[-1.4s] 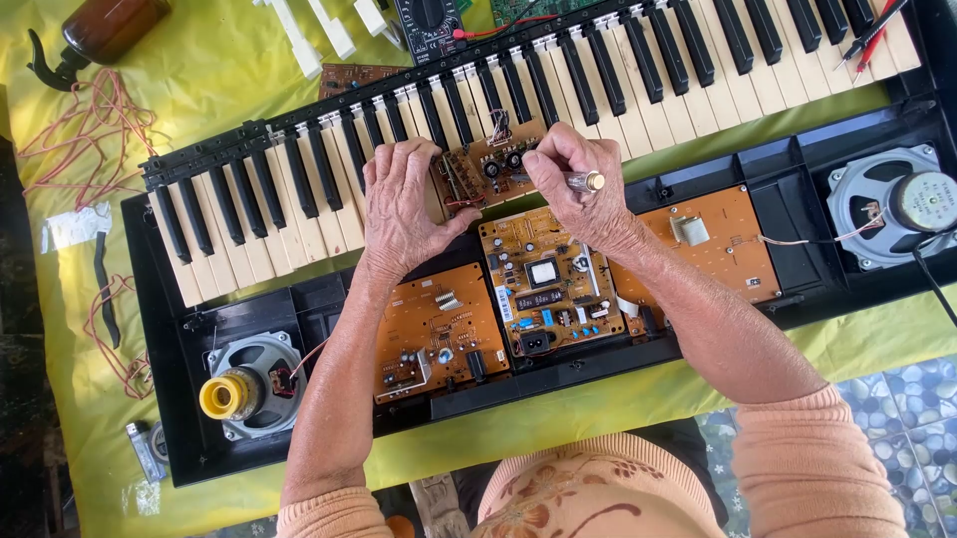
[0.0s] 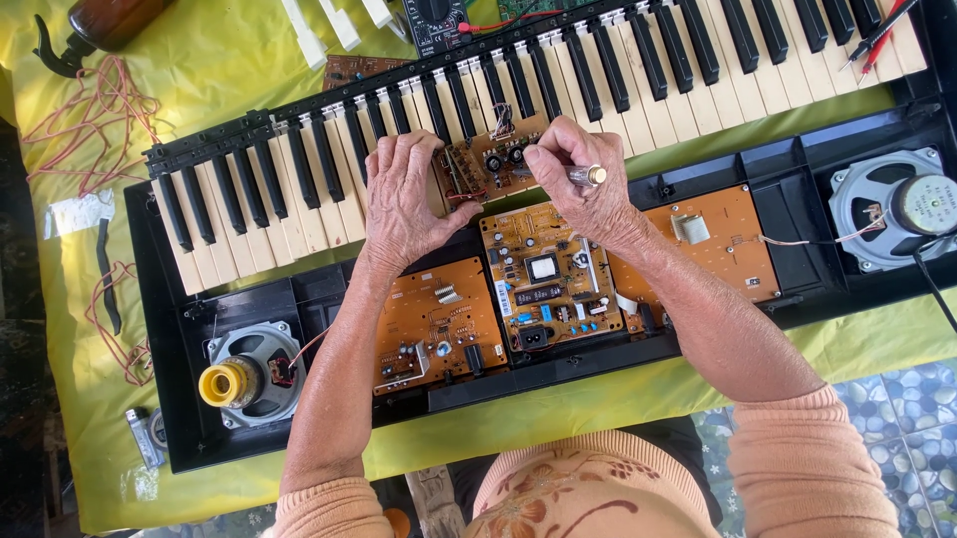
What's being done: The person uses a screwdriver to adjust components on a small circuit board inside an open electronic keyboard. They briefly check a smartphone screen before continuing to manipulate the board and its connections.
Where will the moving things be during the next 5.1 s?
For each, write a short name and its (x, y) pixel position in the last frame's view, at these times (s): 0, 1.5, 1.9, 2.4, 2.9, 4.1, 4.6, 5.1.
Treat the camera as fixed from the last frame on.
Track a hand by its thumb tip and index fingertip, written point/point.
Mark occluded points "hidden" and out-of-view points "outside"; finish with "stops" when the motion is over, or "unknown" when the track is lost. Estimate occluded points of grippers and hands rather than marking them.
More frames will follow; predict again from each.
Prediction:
clear-handled screwdriver with brass cap: (576, 173) (578, 172) (577, 173) (575, 176) (571, 183) (565, 202) (568, 199) (579, 190)
right hand: (529, 144)/(545, 170) (532, 140)/(549, 167) (532, 142)/(547, 168) (530, 145)/(545, 171) (529, 150)/(544, 174) (519, 174)/(538, 195) (527, 166)/(545, 188) (539, 161)/(550, 182)

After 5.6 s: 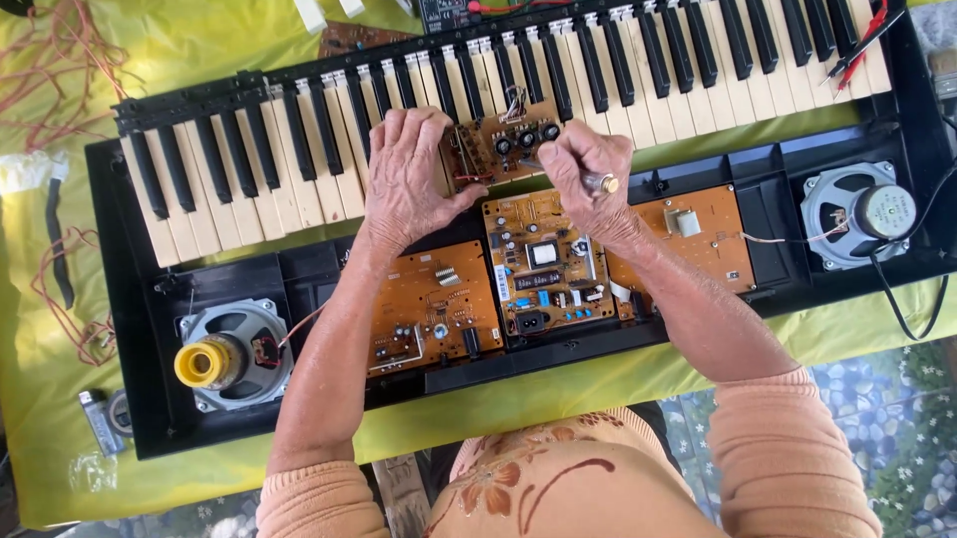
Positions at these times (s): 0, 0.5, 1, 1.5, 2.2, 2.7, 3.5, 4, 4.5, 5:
clear-handled screwdriver with brass cap: (586, 178) (583, 182) (584, 175) (586, 173) (580, 172) (577, 178) (586, 114) (581, 81) (563, 135) (542, 157)
small brown circuit board with knobs: (504, 146) (503, 146) (503, 143) (501, 144) (503, 141) (503, 142) (504, 142) (530, 138) (518, 165) (513, 175)
left hand: (477, 193)/(450, 128) (482, 190)/(451, 129) (479, 189)/(452, 126) (478, 191)/(451, 125) (478, 188)/(453, 124) (480, 188)/(453, 122) (502, 187)/(461, 94) (510, 174)/(508, 139) (490, 192)/(486, 164) (504, 198)/(494, 174)
right hand: (550, 139)/(566, 171) (543, 142)/(562, 177) (546, 137)/(564, 166) (545, 134)/(565, 167) (541, 133)/(562, 167) (540, 137)/(558, 165) (532, 110)/(542, 114) (550, 87)/(556, 81) (528, 141)/(532, 134) (512, 165)/(522, 155)

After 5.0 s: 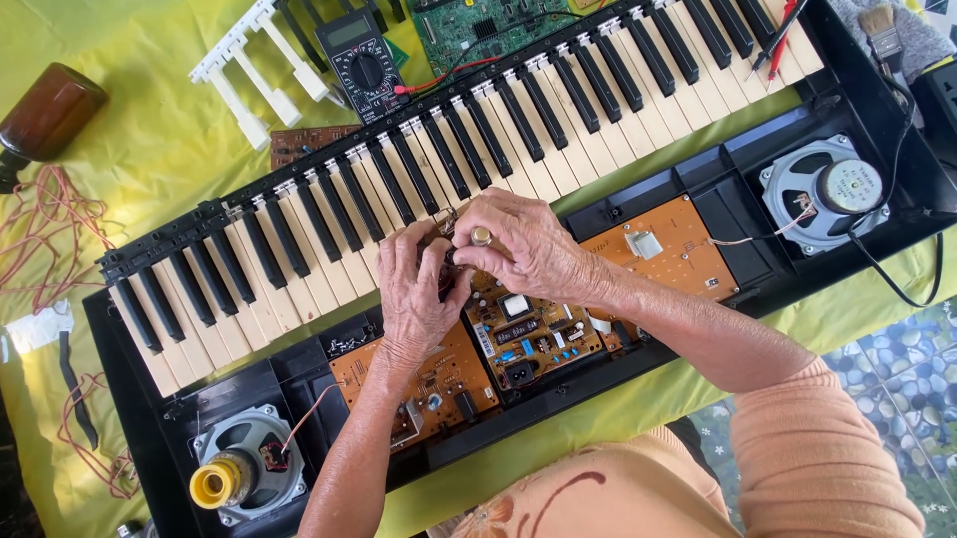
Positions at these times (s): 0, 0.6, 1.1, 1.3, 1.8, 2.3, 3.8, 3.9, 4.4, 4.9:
clear-handled screwdriver with brass cap: (477, 238) (493, 219) (505, 220) (518, 209) (511, 222) (507, 225) (498, 234) (495, 244) (505, 260) (496, 263)
left hand: (466, 265)/(448, 248) (475, 272)/(444, 229) (470, 268)/(449, 231) (466, 267)/(450, 232) (462, 266)/(449, 234) (464, 268)/(440, 230) (466, 267)/(448, 232) stops
right hand: (450, 252)/(458, 240) (458, 227)/(464, 220) (473, 228)/(479, 223) (479, 217)/(491, 206) (475, 226)/(483, 220) (473, 226)/(481, 220) (466, 239)/(472, 231) (465, 245)/(470, 240) (474, 261)/(479, 257) (465, 269)/(472, 259)

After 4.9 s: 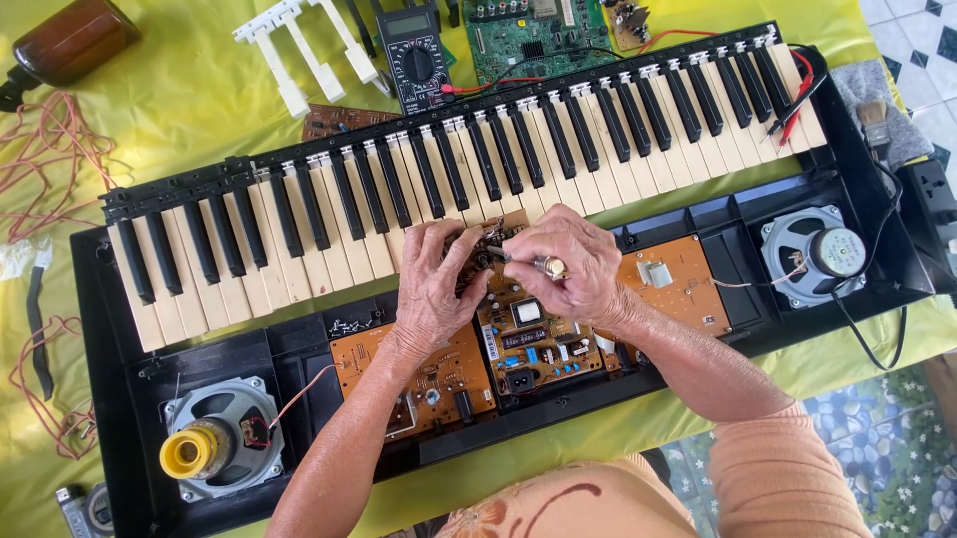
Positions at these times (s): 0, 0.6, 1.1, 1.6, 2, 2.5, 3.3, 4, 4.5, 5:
clear-handled screwdriver with brass cap: (535, 262) (528, 257) (539, 245) (526, 259) (530, 262) (511, 315) (552, 240) (557, 217) stops
right hand: (504, 263)/(513, 254) (493, 256)/(504, 246) (513, 244)/(524, 239) (492, 263)/(505, 254) (497, 264)/(508, 258) (480, 322)/(487, 310) (529, 244)/(543, 232) (537, 214)/(548, 213) (536, 212)/(550, 213) (540, 213)/(556, 215)

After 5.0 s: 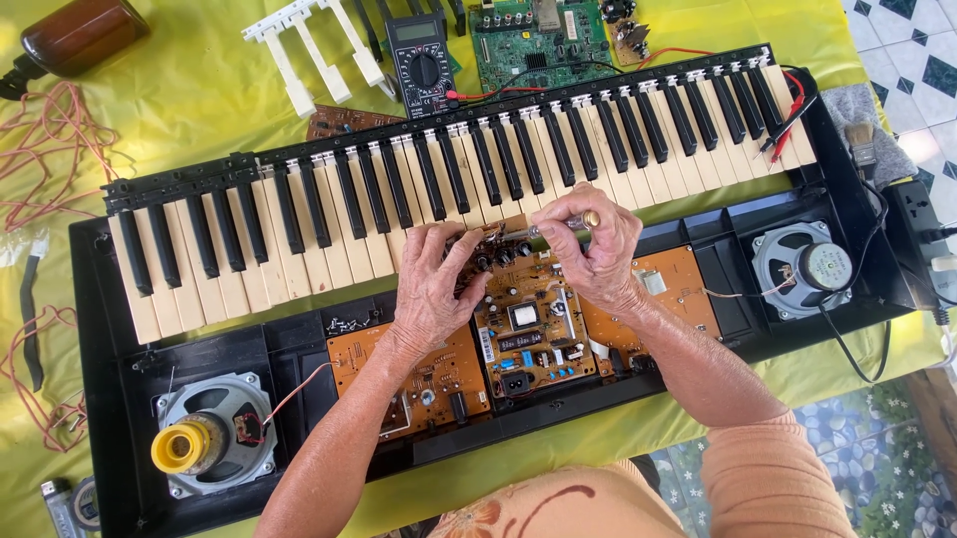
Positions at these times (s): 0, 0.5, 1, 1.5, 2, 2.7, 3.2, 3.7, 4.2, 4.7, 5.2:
clear-handled screwdriver with brass cap: (561, 224) (559, 228) (555, 243) (558, 230) (563, 222) (555, 236) (556, 244) (547, 248) (552, 242) (545, 254) (547, 242)
right hand: (541, 217)/(556, 220) (533, 222)/(548, 220) (530, 240)/(543, 236) (537, 225)/(549, 225) (551, 214)/(560, 217) (535, 226)/(550, 227) (527, 242)/(543, 239) (524, 246)/(535, 242) (525, 240)/(535, 237) (513, 251)/(523, 248) (522, 242)/(537, 240)

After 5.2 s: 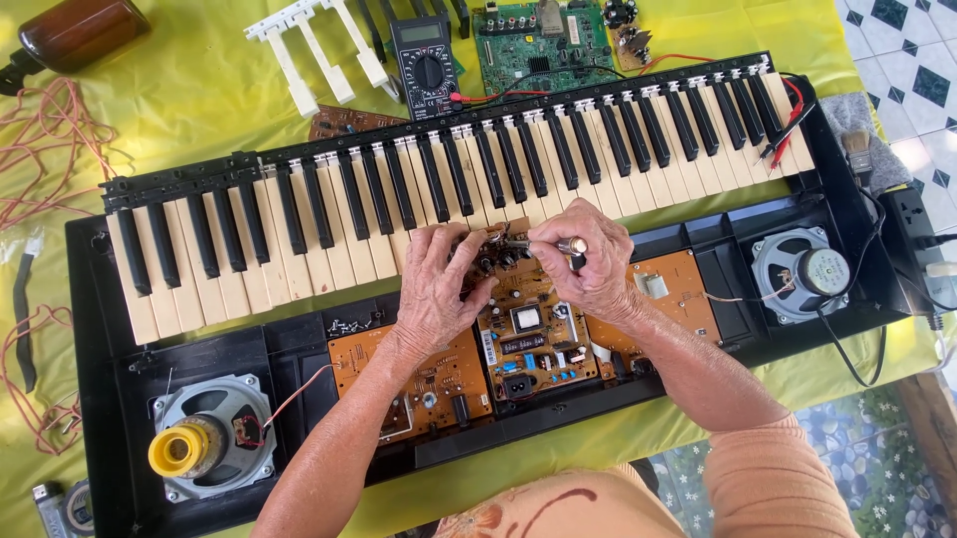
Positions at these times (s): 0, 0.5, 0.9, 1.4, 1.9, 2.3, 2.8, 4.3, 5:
clear-handled screwdriver with brass cap: (552, 245) (541, 286) (562, 245) (557, 261) (549, 259) (548, 273) (554, 257) (544, 262) (541, 264)
right hand: (527, 245)/(541, 243) (518, 284)/(524, 280) (536, 239)/(545, 238) (525, 257)/(536, 257) (519, 257)/(527, 253) (516, 267)/(525, 263) (527, 257)/(535, 253) (516, 259)/(525, 254) (512, 262)/(519, 256)

